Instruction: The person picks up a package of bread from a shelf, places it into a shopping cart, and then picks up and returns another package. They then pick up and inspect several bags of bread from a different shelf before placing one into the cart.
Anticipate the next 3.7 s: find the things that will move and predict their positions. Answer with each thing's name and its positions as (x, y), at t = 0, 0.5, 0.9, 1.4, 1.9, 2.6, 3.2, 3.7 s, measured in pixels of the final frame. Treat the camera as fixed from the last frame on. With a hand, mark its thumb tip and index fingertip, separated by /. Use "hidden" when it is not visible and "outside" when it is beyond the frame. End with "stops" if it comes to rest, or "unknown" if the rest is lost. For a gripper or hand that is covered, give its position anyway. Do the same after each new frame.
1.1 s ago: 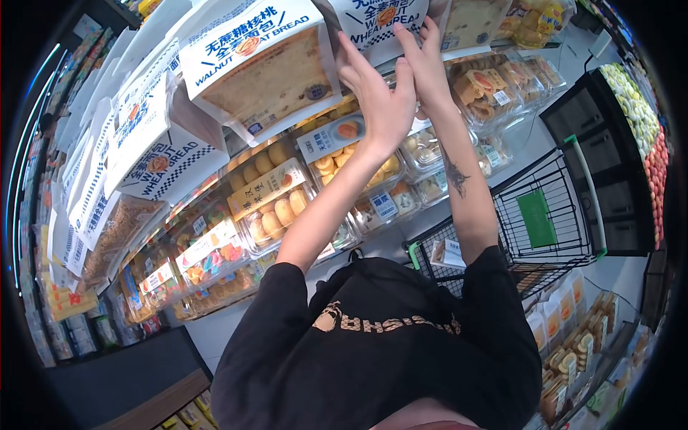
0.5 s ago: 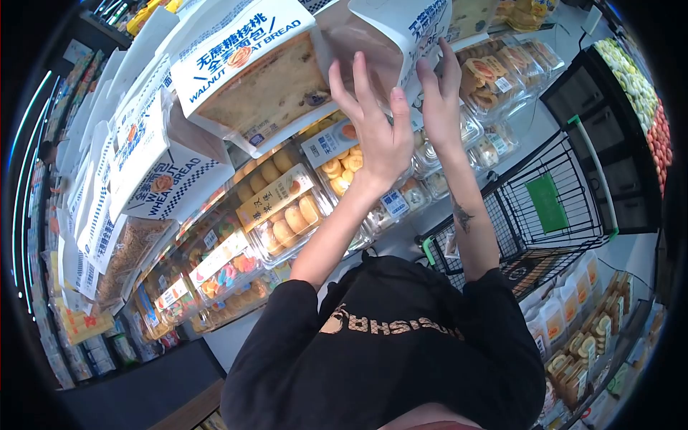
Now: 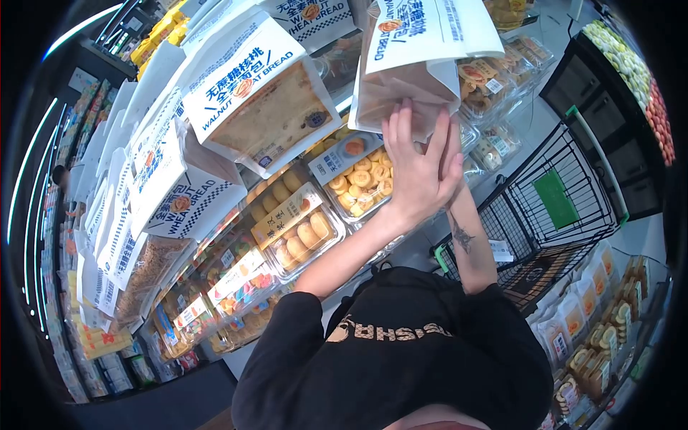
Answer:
white bag of walnut wheat bread: (417, 59) (443, 87) (461, 175) (473, 182) (457, 200) (387, 229) (423, 207) (421, 130)
left hand: (451, 155)/(436, 108) (426, 166)/(414, 125) (397, 190)/(363, 136) (421, 236)/(409, 185) (411, 213)/(395, 168) (357, 205)/(363, 165) (386, 215)/(386, 181) (408, 188)/(385, 125)
right hand: (441, 105)/(429, 83) (471, 121)/(444, 101) (519, 189)/(486, 165) (536, 208)/(506, 183) (528, 203)/(496, 174) (417, 353)/(451, 241) (470, 238)/(492, 182) (485, 126)/(490, 89)

